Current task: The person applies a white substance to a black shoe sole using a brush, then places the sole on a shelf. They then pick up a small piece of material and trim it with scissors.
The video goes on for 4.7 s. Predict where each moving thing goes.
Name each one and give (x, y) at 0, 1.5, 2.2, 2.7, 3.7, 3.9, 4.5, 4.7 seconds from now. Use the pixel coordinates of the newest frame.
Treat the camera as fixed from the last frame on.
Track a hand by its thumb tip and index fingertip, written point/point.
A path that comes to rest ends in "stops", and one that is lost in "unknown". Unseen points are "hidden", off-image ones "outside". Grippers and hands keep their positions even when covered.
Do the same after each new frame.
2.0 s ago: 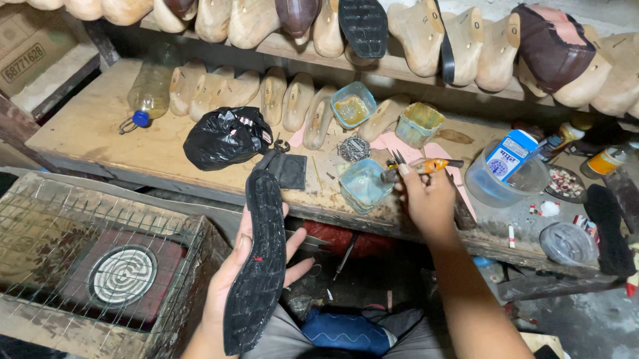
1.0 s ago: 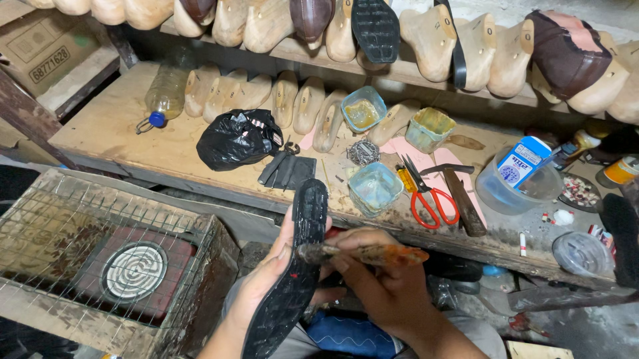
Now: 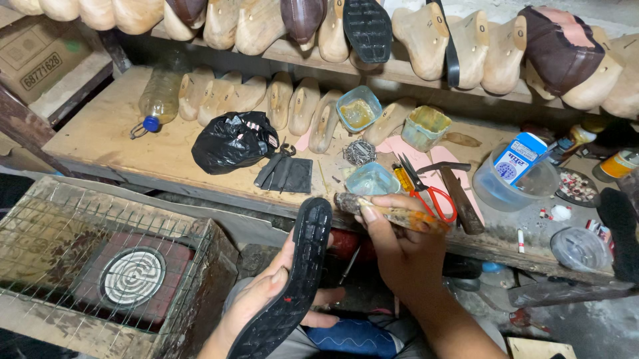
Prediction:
black shoe sole with red mark: (296, 287) (268, 247) (267, 265) (263, 260) (285, 227) (289, 223) (272, 197) (274, 197)
orange-handled brush: (389, 212) (367, 296) (393, 170) (379, 182) (367, 262) (366, 253) (357, 333) (341, 332)
left hand: (278, 268)/(304, 229) (204, 217)/(285, 194) (233, 229)/(283, 213) (217, 231)/(277, 210) (219, 205)/(296, 180) (224, 201)/(299, 175) (197, 188)/(272, 148) (199, 187)/(272, 145)
right hand: (372, 217)/(378, 204) (332, 297)/(330, 285) (377, 177)/(382, 170) (368, 194)/(368, 184) (345, 272)/(344, 261) (345, 265)/(341, 247) (309, 332)/(313, 326) (308, 325)/(306, 309)

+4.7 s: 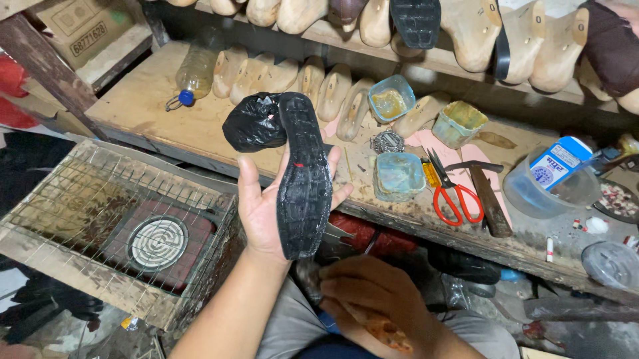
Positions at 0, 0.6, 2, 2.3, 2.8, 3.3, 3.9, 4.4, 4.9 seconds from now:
black shoe sole with red mark: (306, 177) (320, 192) (393, 175) (403, 153) (375, 188) (526, 54) (553, 20) (548, 51) (548, 51)
black shoe sole: (502, 42) (502, 42) (502, 42) (502, 42) (518, 28) outside (557, 147) (385, 186) (326, 194)
orange-handled brush: (361, 313) (329, 319) (448, 250) (483, 202) (515, 71) outside (562, 311) (435, 275) (426, 249)
left hand: (235, 159)/(307, 125) (246, 169)/(328, 146) (362, 148)/(395, 140) (349, 119)/(387, 108) (337, 166)/(366, 148) outside/(544, 24) outside (332, 148)/(388, 138) (286, 171)/(348, 155)
right hand: (328, 303)/(330, 286) (309, 306)/(308, 296) (422, 256)/(416, 241) (457, 195)/(450, 187) (504, 68)/(509, 70) (623, 256)/(629, 248) (535, 268)/(554, 246) (425, 262)/(434, 221) (406, 249)/(398, 229)

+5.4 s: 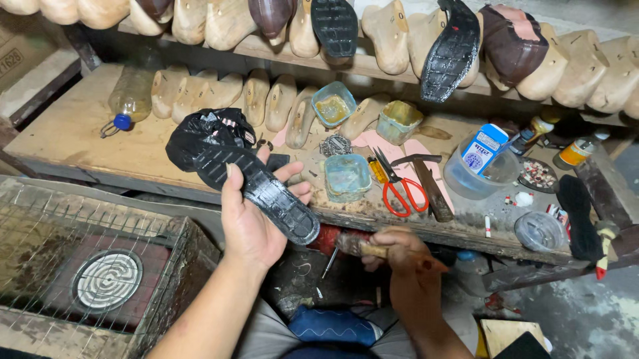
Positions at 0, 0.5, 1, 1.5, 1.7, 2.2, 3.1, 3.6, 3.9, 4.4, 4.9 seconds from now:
black shoe sole: (260, 192) (245, 189) (221, 198) (215, 223) (219, 220) (216, 198) (214, 196) (250, 198) (261, 200) (282, 196) (306, 176)
orange-handled brush: (384, 252) (378, 261) (394, 185) (351, 165) (350, 167) (369, 204) (335, 265) (354, 246) (338, 247) (364, 251) (359, 247)
left hand: (228, 169)/(269, 147) (212, 170)/(240, 143) (201, 183)/(222, 159) (196, 208)/(218, 187) (202, 205)/(222, 185) (195, 182)/(211, 155) (201, 184)/(211, 153) (233, 184)/(262, 161) (251, 188)/(276, 166) (286, 182)/(299, 172) (328, 179)/(334, 177)
right hand: (391, 246)/(378, 238) (362, 253)/(364, 250) (380, 189)/(382, 181) (338, 172)/(342, 164) (340, 176)/(346, 167) (355, 207)/(352, 202) (312, 269)/(314, 255) (333, 251)/(339, 233) (319, 252)/(321, 233) (347, 264)/(346, 237) (327, 260)/(355, 218)

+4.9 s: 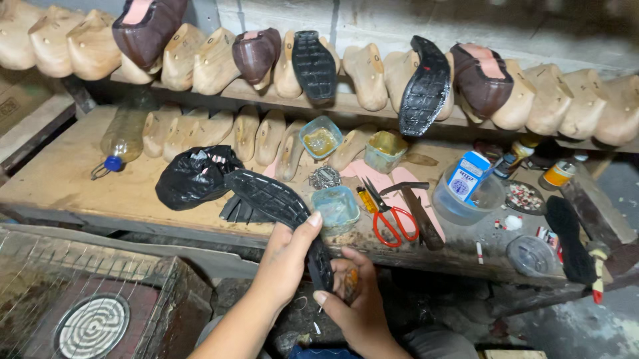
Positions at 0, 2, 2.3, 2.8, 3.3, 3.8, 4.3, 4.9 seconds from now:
black shoe sole: (293, 212) (569, 92) stops
orange-handled brush: (350, 281) (561, 138) (451, 207) (380, 207) (380, 209) (342, 200) (340, 224) (410, 189)
light blue square glue tub: (335, 208) (335, 208) (335, 208) (335, 208) (335, 208) (335, 208) (331, 216) (400, 173)
left hand: (314, 215)/(320, 211) (233, 274)/(226, 271) (260, 298)/(247, 273) (309, 272)/(301, 228) (304, 277)/(302, 227) (305, 277)/(304, 226) (306, 278)/(303, 223) (309, 273)/(303, 224)
right hand: (318, 297)/(345, 251) (521, 123)/(561, 123) (489, 188)/(462, 189) (399, 195)/(387, 193) (405, 200)/(387, 200) (342, 194)/(348, 188) (320, 243)/(354, 201) (387, 184)/(426, 169)

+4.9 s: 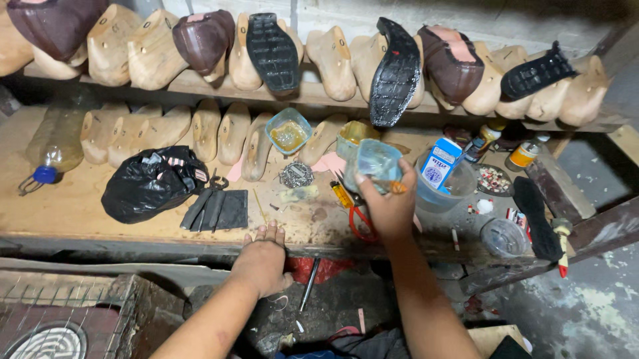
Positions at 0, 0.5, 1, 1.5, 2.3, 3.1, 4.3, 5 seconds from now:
orange-handled brush: (387, 184) (384, 147) (386, 149) stops
light blue square glue tub: (375, 167) (388, 145) (384, 146) (388, 151) stops
left hand: (287, 279)/(277, 226) (288, 278)/(276, 227) (287, 278)/(276, 228) (292, 278)/(277, 228) (283, 283)/(281, 234) (282, 254)/(285, 228) (262, 313)/(241, 268) outside/(292, 271)
right hand: (362, 178)/(400, 161) (363, 148)/(403, 140) (360, 147)/(410, 130) (360, 158)/(411, 140) (286, 234)/(282, 224) (273, 229)/(276, 224) (278, 319)/(275, 313) (305, 259)/(268, 240)

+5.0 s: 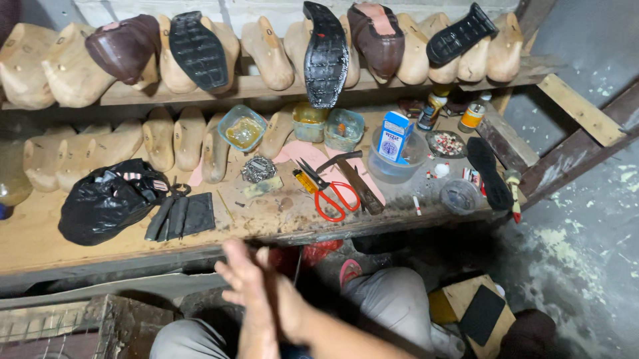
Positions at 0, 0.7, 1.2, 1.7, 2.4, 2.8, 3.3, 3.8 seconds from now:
left hand: (290, 357)/(246, 261) (261, 278)/(242, 262) (245, 268)/(246, 244) (291, 309)/(301, 305) (231, 276)/(227, 234) (243, 263)/(222, 238) (198, 262)/(207, 244) (144, 218)/(135, 194)
right hand: (265, 247)/(232, 236) (272, 266)/(258, 251) (266, 282)/(264, 243) (271, 322)/(278, 319) (238, 279)/(223, 218) (259, 277)/(245, 237) (235, 255)/(217, 232) (268, 225)/(272, 217)

